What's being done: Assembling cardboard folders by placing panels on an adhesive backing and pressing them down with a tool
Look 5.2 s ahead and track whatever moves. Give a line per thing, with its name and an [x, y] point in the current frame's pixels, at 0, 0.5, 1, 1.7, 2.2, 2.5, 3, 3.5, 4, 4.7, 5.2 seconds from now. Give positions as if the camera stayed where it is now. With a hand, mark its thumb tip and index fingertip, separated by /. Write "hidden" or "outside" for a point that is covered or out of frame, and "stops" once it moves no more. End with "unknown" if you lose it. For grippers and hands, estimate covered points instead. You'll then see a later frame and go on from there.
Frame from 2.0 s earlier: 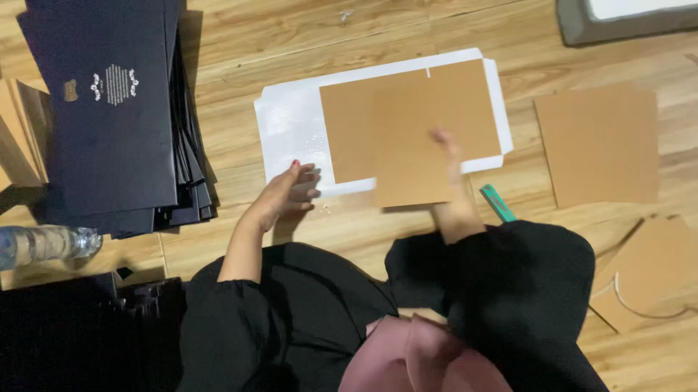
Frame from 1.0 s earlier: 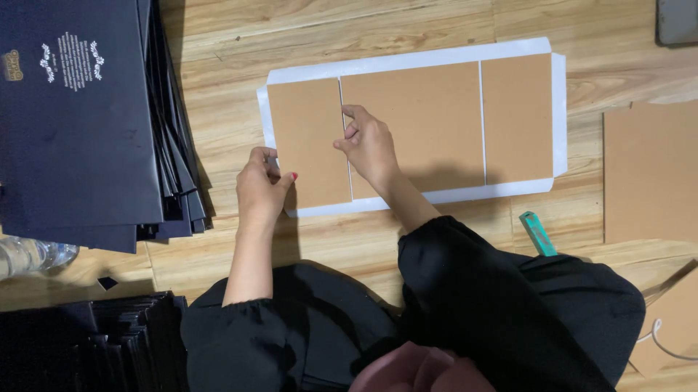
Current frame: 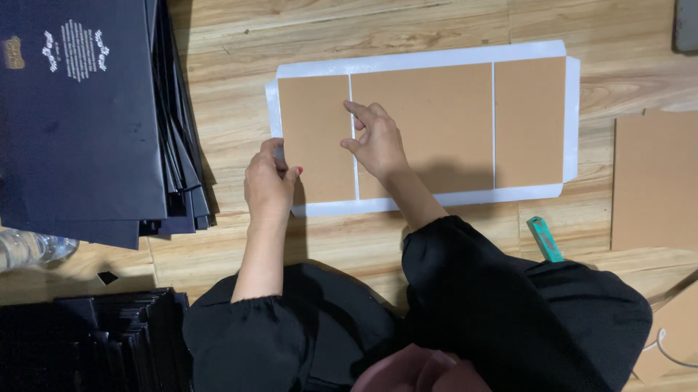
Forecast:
left hand: [297, 171]/[281, 145] [297, 172]/[281, 147] [298, 171]/[281, 147] [299, 171]/[283, 147] [300, 171]/[285, 146] [300, 173]/[283, 147] [301, 172]/[283, 145] [363, 181]/[340, 133] [359, 192]/[343, 139] [359, 193]/[343, 140] [404, 212]/[398, 168]
right hand: [346, 143]/[348, 107] [345, 143]/[347, 107] [346, 144]/[347, 106] [345, 144]/[347, 107] [346, 144]/[347, 107] [347, 144]/[347, 107] [344, 145]/[351, 101] [377, 148]/[380, 113] [367, 157]/[378, 114] [367, 157]/[378, 114] [460, 158]/[475, 121]

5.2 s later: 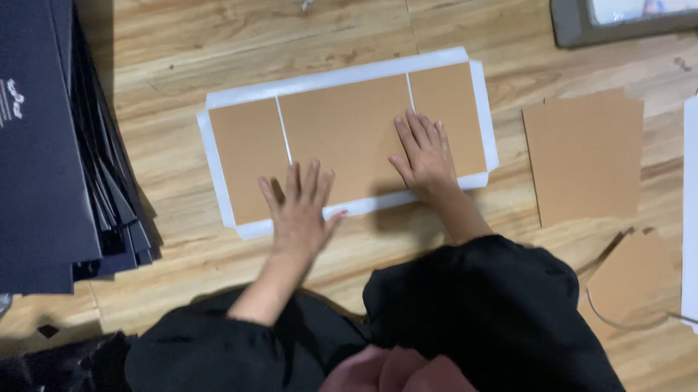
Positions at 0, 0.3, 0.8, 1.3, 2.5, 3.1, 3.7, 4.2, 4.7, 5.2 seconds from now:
small brown cardboard panel: [253, 161] [239, 116] [262, 40] [254, 47] stops
white and navy folder cover sheet with cardboard panels: [350, 143] [338, 128] [306, 133] [300, 139] stops
green utility knife: [480, 223] [480, 223] [480, 223] [480, 223] [480, 223] [437, 201] [393, 177] [388, 203] [375, 174] [346, 98]
left hand: [345, 213]/[331, 173] [325, 168]/[300, 131] [342, 207]/[322, 152] [326, 132]/[347, 111] [305, 109]/[328, 67] [371, 182]/[370, 145] [350, 168]/[365, 143] stops
right hand: [390, 157]/[397, 121] [370, 172]/[382, 133] [388, 192]/[422, 162] [387, 214]/[406, 195] [395, 211]/[378, 163] [454, 209]/[459, 176] [391, 187]/[395, 166] [393, 212]/[393, 203] [380, 186]/[380, 168] [348, 108]/[349, 94]

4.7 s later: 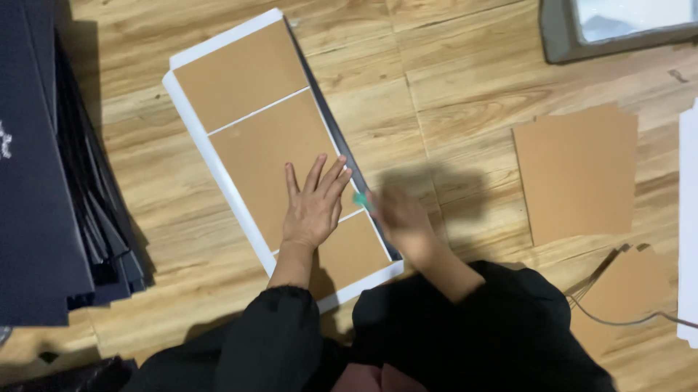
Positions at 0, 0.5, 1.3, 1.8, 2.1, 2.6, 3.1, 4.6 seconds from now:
green utility knife: [364, 200] [334, 126] [307, 89] [300, 63] [292, 61] [288, 36] [333, 108] [401, 238]
right hand: [368, 213]/[369, 195] [335, 137]/[336, 123] [312, 103]/[310, 87] [305, 71]/[317, 76] [295, 75]/[294, 61] [298, 50]/[296, 36] [328, 118]/[331, 103] [403, 253]/[409, 240]

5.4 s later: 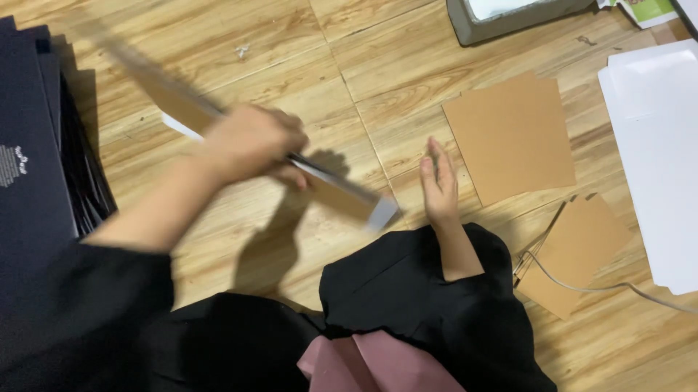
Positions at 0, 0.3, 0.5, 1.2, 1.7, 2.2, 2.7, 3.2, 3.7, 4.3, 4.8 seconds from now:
small brown cardboard panel: [147, 82] [248, 184] [295, 232] stops
white and navy folder cover sheet with cardboard panels: [245, 144] [238, 145] [235, 146] [242, 162] stops
green utility knife: [421, 193] [444, 185] [444, 185] [444, 185] [444, 185] [398, 162] [315, 208] [303, 183] [259, 107] [243, 97] [217, 58]
right hand: [424, 161]/[429, 140] [399, 169]/[355, 172] [332, 214]/[327, 195] [336, 220]/[323, 185] [334, 227]/[322, 190] [397, 177]/[402, 160] [330, 214]/[323, 209] [318, 196]/[306, 185] [275, 125]/[265, 106] [258, 113]/[255, 101] [238, 77]/[231, 64]

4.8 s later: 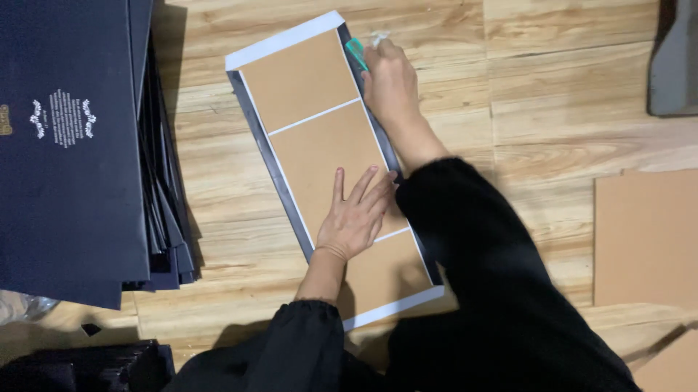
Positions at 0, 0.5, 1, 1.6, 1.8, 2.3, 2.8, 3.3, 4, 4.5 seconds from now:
small brown cardboard panel: [381, 274] [381, 274] [381, 274] [381, 274] [381, 274] [381, 274] [381, 274] [364, 243] [482, 208] [545, 198]
white and navy folder cover sheet with cardboard panels: [338, 177] [338, 177] [338, 177] [338, 177] [338, 177] [338, 177] [338, 177] [327, 153] [381, 175] [436, 185]
green utility knife: [358, 54] [334, 51] [350, 27] [369, 155] [385, 129] [416, 224] [440, 281] [531, 254] stops
left hand: [381, 214]/[397, 188] [379, 216]/[396, 183] [380, 216]/[398, 186] [382, 213]/[396, 192] [378, 210]/[386, 184] [373, 212]/[379, 175] [368, 214]/[363, 175] [301, 223]/[287, 217] [405, 244]/[406, 237] [382, 224]/[371, 183]
right hand: [368, 79]/[367, 63] [347, 66]/[343, 43] [360, 44]/[360, 31] [380, 157]/[378, 145] [396, 148]/[392, 131] [425, 245]/[427, 234] [457, 297]/[457, 283] [482, 283]/[486, 258] [566, 267]/[590, 251] [597, 246]/[624, 234]

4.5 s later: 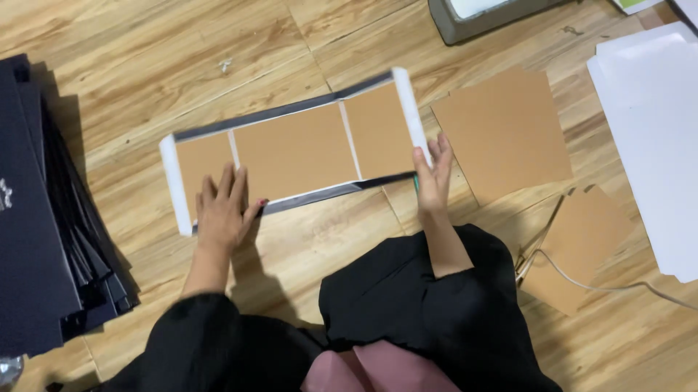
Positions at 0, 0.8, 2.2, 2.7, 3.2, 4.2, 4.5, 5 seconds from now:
small brown cardboard panel: [380, 131] [242, 107] [242, 107] [242, 107] [243, 112] [149, 273] [151, 284] [151, 284]
white and navy folder cover sheet with cardboard panels: [294, 152] [251, 191] [251, 191] [251, 191] [253, 194] [242, 244] [235, 245] [235, 245]
green utility knife: [416, 183] [318, 124] [280, 74] [293, 279] [384, 192] [392, 195] [401, 187] [414, 175]
left hand: [263, 198]/[245, 170] [315, 167]/[306, 139] [297, 177]/[253, 139] [259, 151]/[234, 130] [228, 244]/[206, 247] [329, 267]/[340, 274] [339, 228]/[343, 188] [349, 204]/[363, 198]
right hand: [417, 147]/[444, 133] [319, 142]/[317, 115] [282, 85]/[276, 75] [305, 277]/[293, 270] [365, 217]/[375, 200] [348, 219]/[360, 180] [377, 183]/[389, 159] [411, 191]/[422, 167]

